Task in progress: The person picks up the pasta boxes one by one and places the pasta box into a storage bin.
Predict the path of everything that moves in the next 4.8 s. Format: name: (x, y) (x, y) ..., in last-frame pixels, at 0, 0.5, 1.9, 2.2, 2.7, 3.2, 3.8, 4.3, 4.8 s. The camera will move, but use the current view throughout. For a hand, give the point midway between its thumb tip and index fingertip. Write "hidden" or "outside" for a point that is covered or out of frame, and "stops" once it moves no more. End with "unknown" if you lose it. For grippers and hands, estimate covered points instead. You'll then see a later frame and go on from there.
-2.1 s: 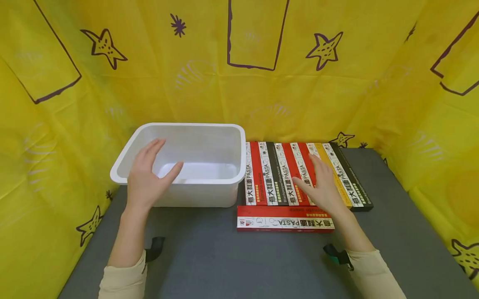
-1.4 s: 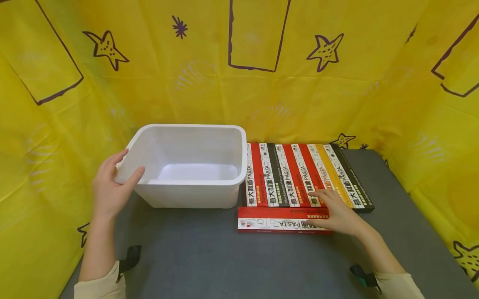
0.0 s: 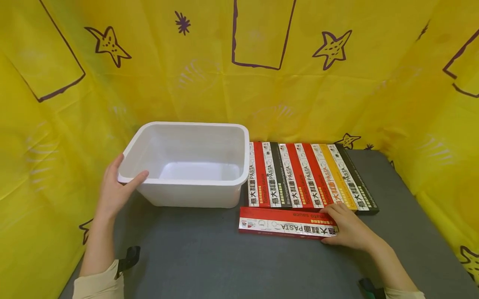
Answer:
red pasta box: (288, 223) (289, 225) (284, 217) (278, 201) (260, 172) (246, 166) (231, 165) (227, 165) (222, 169)
right hand: (319, 230) (320, 231) (327, 214) (324, 201) (304, 175) (283, 163) (265, 157) (255, 154) (238, 154)

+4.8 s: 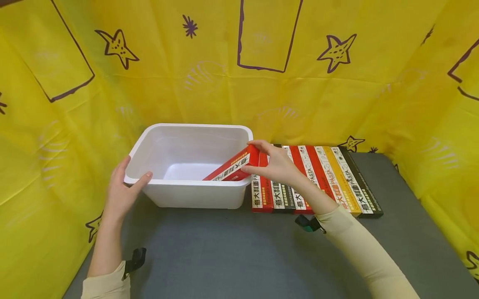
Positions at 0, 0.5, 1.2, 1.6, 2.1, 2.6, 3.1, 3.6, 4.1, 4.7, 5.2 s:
red pasta box: (227, 169) (224, 170) (211, 174) (207, 177) (202, 180) stops
left hand: (132, 164) (138, 159) (141, 160) unknown
right hand: (243, 155) (240, 157) (236, 162) (243, 163) (264, 169) (293, 178) (312, 184) (338, 186) (359, 191) (369, 201) (365, 207)

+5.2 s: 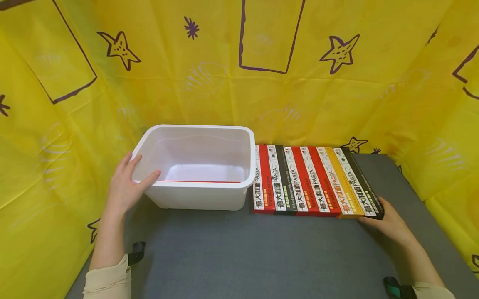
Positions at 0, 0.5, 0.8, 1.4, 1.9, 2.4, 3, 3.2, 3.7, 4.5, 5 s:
black pasta box: (358, 181) (359, 181) (360, 182) (362, 179) (365, 175) (368, 173) (367, 165) (360, 162) (329, 154) (270, 155) (248, 158)
right hand: (368, 209) (370, 208) (372, 209) (379, 203) (382, 194) (387, 184) (393, 178) (389, 175) (371, 163) (312, 151) (274, 153)

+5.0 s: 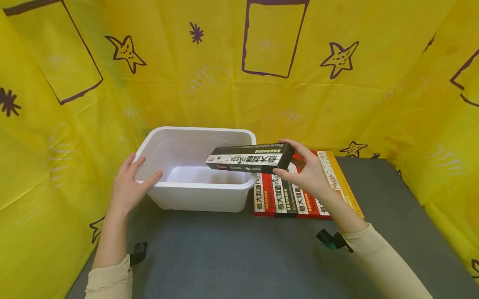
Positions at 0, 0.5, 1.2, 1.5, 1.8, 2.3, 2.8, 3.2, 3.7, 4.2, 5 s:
black pasta box: (250, 159) (237, 166) (233, 164) (228, 165) (224, 163) (218, 162) (218, 162) (205, 174) stops
right hand: (275, 155) (253, 158) (252, 154) (250, 154) (247, 152) (250, 152) (244, 155) (243, 157) (259, 159) (280, 167) (308, 182)

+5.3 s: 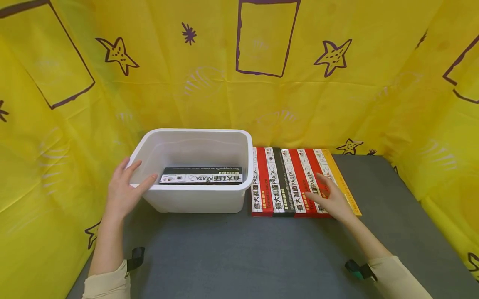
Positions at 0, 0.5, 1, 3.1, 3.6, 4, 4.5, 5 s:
yellow pasta box: (336, 179) (336, 179) (336, 179) (336, 179) (341, 176) (343, 174) (347, 175) (350, 170)
right hand: (311, 184) (322, 187) (335, 192) (347, 207) (355, 195) (357, 191) (363, 188) (369, 184)

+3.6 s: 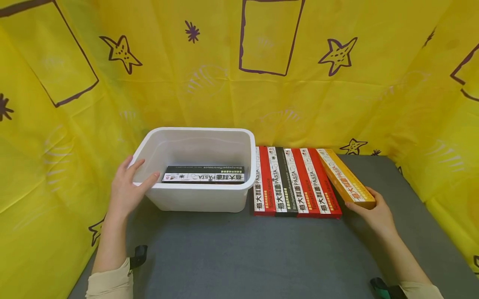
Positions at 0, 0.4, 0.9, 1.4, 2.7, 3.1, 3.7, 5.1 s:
yellow pasta box: (345, 177) (347, 175) (351, 175) (354, 171) (310, 153) (287, 160) (262, 167) (230, 170)
right hand: (358, 196) (361, 192) (366, 189) (373, 185) (352, 168) (329, 167) (305, 159) (258, 158)

